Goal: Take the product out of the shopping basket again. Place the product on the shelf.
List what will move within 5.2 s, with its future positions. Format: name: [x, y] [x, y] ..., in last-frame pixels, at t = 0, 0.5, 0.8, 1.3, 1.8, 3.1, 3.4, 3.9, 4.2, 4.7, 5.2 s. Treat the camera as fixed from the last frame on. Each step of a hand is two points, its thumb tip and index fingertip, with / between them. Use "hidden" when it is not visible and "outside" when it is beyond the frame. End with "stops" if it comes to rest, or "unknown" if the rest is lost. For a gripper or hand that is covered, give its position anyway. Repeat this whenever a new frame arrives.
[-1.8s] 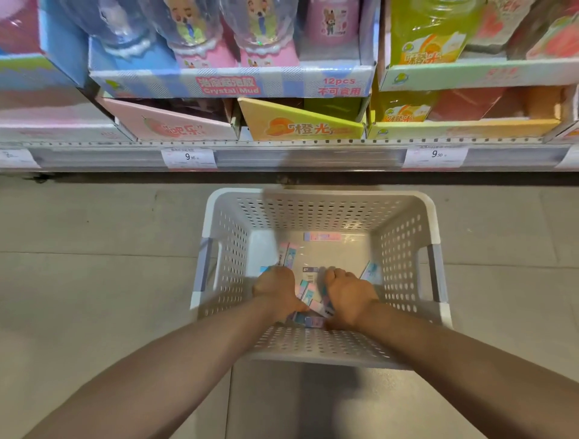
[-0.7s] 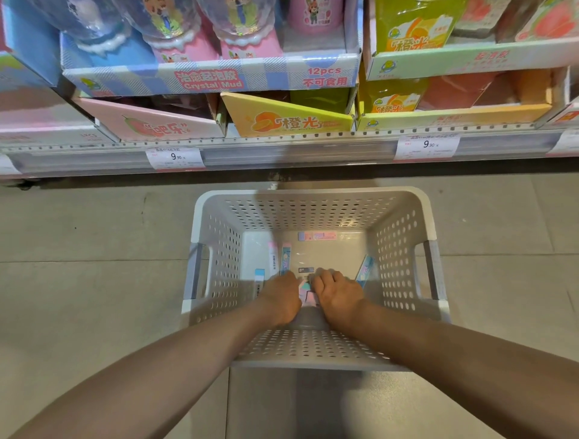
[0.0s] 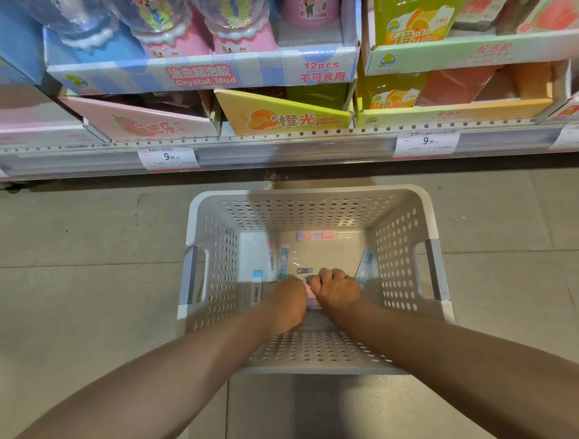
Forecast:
lilac lead refill case with teal cap: hidden hidden hidden hidden [275, 266] [263, 237] [234, 222] hidden hidden hidden hidden
lilac lead refill case with purple cap: hidden hidden hidden hidden [344, 251] [339, 252] [351, 224] hidden hidden hidden hidden
blue lead refill case with pink cap: hidden hidden hidden hidden [267, 251] [254, 222] [217, 200] hidden hidden hidden hidden
blue lead refill case with pink cap: hidden hidden hidden hidden [229, 297] [210, 279] hidden hidden hidden hidden hidden
left hand: [293, 302]/[293, 284] [302, 302]/[297, 285] [300, 295]/[295, 297] [295, 297]/[291, 296] [279, 264]/[279, 266] [273, 227]/[277, 234] [243, 215]/[244, 236] unknown
right hand: [341, 344]/[333, 311] [329, 287]/[318, 264] [358, 289]/[346, 268] [335, 295]/[327, 287] [332, 265]/[330, 269] [338, 251]/[345, 262] [333, 240]/[345, 270] unknown

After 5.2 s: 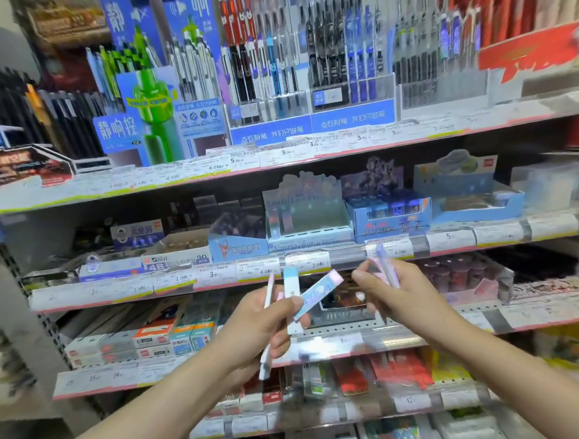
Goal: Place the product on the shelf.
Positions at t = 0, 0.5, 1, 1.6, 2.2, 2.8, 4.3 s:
blue lead refill case with pink cap: [318, 291] [345, 221] [308, 214] [287, 217] [285, 219] [285, 219] hidden
lilac lead refill case with teal cap: [292, 297] [307, 248] [266, 239] [261, 238] [262, 238] [264, 237] [262, 219]
lilac lead refill case with purple cap: [387, 267] [382, 198] [329, 188] [302, 191] [296, 200] [300, 199] [305, 190]
blue lead refill case with pink cap: [270, 291] [293, 245] [262, 233] [257, 232] [258, 231] [258, 232] [256, 216]
left hand: [300, 301]/[302, 312] [320, 246]/[316, 253] [273, 247]/[273, 216] [267, 244]/[277, 211] [267, 247]/[277, 209] [269, 247]/[277, 211] [271, 223]/[261, 228]
right hand: [350, 272]/[361, 287] [352, 205]/[361, 220] [312, 197]/[326, 212] [289, 199]/[297, 208] [284, 209]/[288, 207] [296, 213]/[298, 215] [286, 203]/[289, 189]

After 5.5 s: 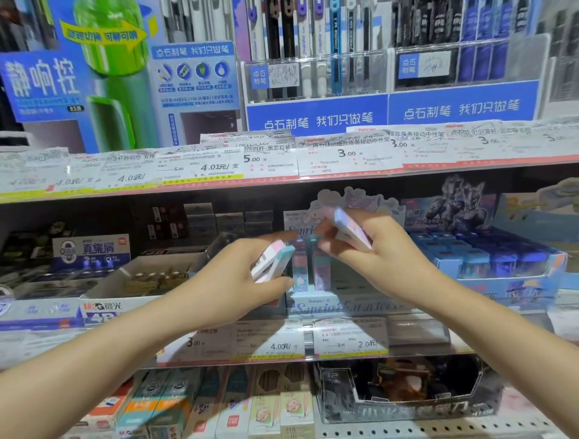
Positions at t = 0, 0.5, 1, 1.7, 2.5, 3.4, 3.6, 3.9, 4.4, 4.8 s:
lilac lead refill case with teal cap: [279, 263] [311, 273] [311, 274] [337, 246] hidden hidden hidden hidden hidden hidden
blue lead refill case with pink cap: hidden hidden [287, 274] hidden hidden [299, 274] [307, 279] [303, 303] [326, 253] [341, 241]
blue lead refill case with pink cap: hidden [359, 245] [349, 249] hidden hidden [375, 243] [363, 257] [365, 254] [388, 238] hidden
blue lead refill case with pink cap: hidden [341, 217] [332, 221] hidden hidden [357, 218] [343, 234] [346, 232] [369, 212] [378, 200]
lilac lead refill case with purple cap: [352, 229] [357, 217] [349, 225] hidden hidden [374, 219] [358, 233] [360, 231] [384, 211] [391, 200]
blue lead refill case with pink cap: [268, 259] [277, 258] [279, 258] [294, 272] [293, 270] [293, 261] [304, 262] [308, 254] [293, 258] [288, 253]
blue lead refill case with pink cap: hidden [242, 338] [258, 341] hidden hidden hidden [272, 338] [272, 337] [259, 340] hidden
left hand: [295, 277]/[267, 283] [321, 267]/[326, 293] [326, 277]/[313, 284] [284, 272]/[332, 238] [276, 271]/[305, 262] [332, 287]/[322, 278] [345, 303]/[347, 288] [342, 262]/[350, 278] [325, 268]/[321, 277] [300, 266]/[301, 273]
right hand: [316, 240]/[327, 250] [311, 252]/[315, 243] [304, 250]/[337, 257] [334, 225]/[330, 217] [346, 248]/[348, 254] [334, 248]/[331, 251] [316, 271]/[321, 273] [324, 262]/[334, 273] [342, 233]/[338, 235] [351, 222]/[354, 208]

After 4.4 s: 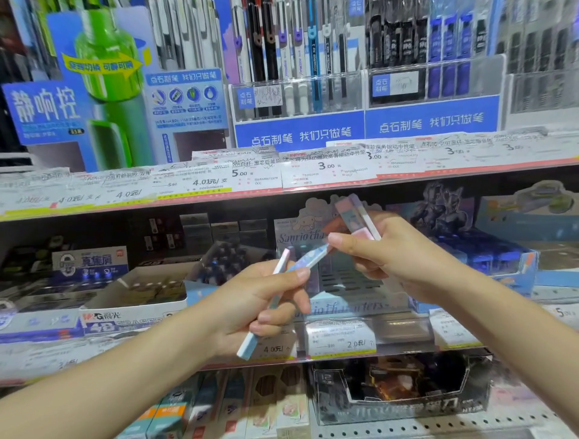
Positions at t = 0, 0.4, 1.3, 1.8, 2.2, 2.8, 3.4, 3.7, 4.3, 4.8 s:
blue lead refill case with pink cap: [312, 258] [327, 246] [326, 257] hidden hidden hidden hidden hidden hidden hidden
blue lead refill case with pink cap: [369, 243] hidden hidden [378, 277] [346, 277] [324, 267] [335, 257] [340, 247] [328, 254] [328, 260]
blue lead refill case with pink cap: [351, 219] [361, 207] [333, 235] [332, 234] [341, 222] [335, 222] [356, 215] [355, 213] [336, 231] [346, 250]
lilac lead refill case with purple cap: [365, 217] [373, 207] [336, 231] [348, 232] [361, 228] [354, 226] [368, 215] [358, 212] [339, 226] [349, 248]
blue lead refill case with pink cap: [281, 264] [278, 260] [282, 273] [280, 252] [298, 268] [288, 265] [288, 262] [293, 262] [288, 271] [288, 270]
blue lead refill case with pink cap: [251, 342] hidden hidden hidden [263, 348] [264, 350] hidden hidden hidden hidden
left hand: [311, 273]/[308, 281] [289, 272]/[290, 278] [261, 270]/[290, 269] [272, 264]/[276, 276] [342, 285]/[330, 298] [327, 295]/[328, 300] [318, 272]/[324, 289] [283, 273]/[287, 280] [272, 276]/[273, 286] [272, 273]/[271, 283]
right hand: [326, 239]/[323, 241] [336, 228]/[339, 215] [324, 241]/[323, 246] [322, 256]/[321, 251] [324, 236]/[327, 247] [322, 225]/[312, 234] [332, 231]/[329, 234] [341, 220]/[332, 217] [332, 241]/[326, 227] [345, 247]/[322, 244]

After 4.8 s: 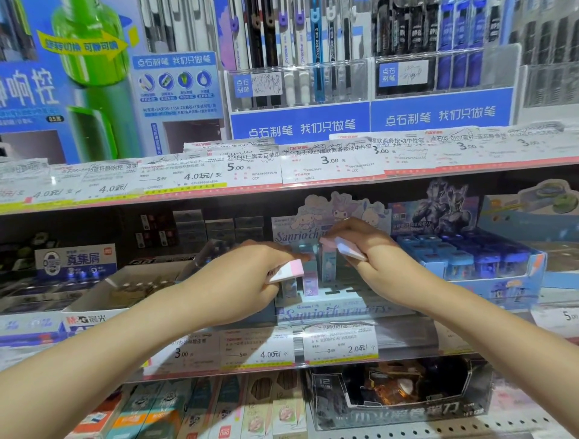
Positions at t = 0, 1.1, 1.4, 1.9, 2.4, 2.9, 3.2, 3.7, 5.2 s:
blue lead refill case with pink cap: [347, 250] [332, 289] [321, 292] [341, 248] [328, 264] [329, 272] [329, 272] hidden hidden
lilac lead refill case with purple cap: [350, 248] [356, 275] [350, 267] [357, 236] [344, 259] [367, 227] [342, 254] [313, 271] hidden
blue lead refill case with pink cap: [287, 272] [282, 238] [275, 238] [285, 270] [286, 278] [287, 271] [284, 248] [273, 239] [301, 285]
left hand: [269, 274]/[268, 285] [320, 250]/[321, 260] [318, 255]/[314, 265] [272, 273]/[301, 284] [274, 275]/[320, 246] [279, 277]/[299, 276] [330, 266]/[315, 274] [311, 258]/[311, 264] [295, 300]/[310, 314]
right hand: [346, 247]/[322, 243] [313, 284]/[296, 302] [313, 272]/[306, 233] [345, 237]/[339, 219] [347, 261]/[327, 244] [346, 245]/[332, 244] [336, 267]/[334, 267] [308, 282]/[302, 238] [319, 275]/[304, 247]

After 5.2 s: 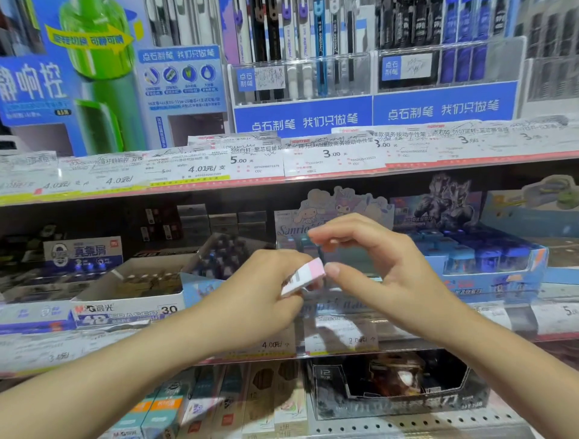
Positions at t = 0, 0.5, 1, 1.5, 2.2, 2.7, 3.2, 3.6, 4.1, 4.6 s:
blue lead refill case with pink cap: [302, 277] [308, 263] [325, 254] [353, 238] [344, 247] [348, 247] [344, 249] hidden hidden hidden
blue lead refill case with pink cap: hidden [239, 365] [260, 319] hidden hidden hidden hidden [285, 286] [318, 252] [361, 229]
left hand: [296, 291]/[311, 304] [318, 332]/[330, 322] [320, 264]/[324, 275] [276, 275]/[330, 237] [272, 269]/[326, 243] [269, 264]/[326, 247] [281, 254]/[317, 238] [296, 236]/[320, 235] [310, 232]/[314, 223] [329, 266]/[341, 234]
right hand: [319, 266]/[305, 240] [329, 240]/[309, 233] [322, 255]/[321, 215] [354, 228]/[346, 216] [364, 222]/[333, 224] [372, 225]/[348, 231] [370, 232]/[331, 221] [298, 285]/[325, 277] [320, 278]/[341, 258] [359, 233]/[350, 200]

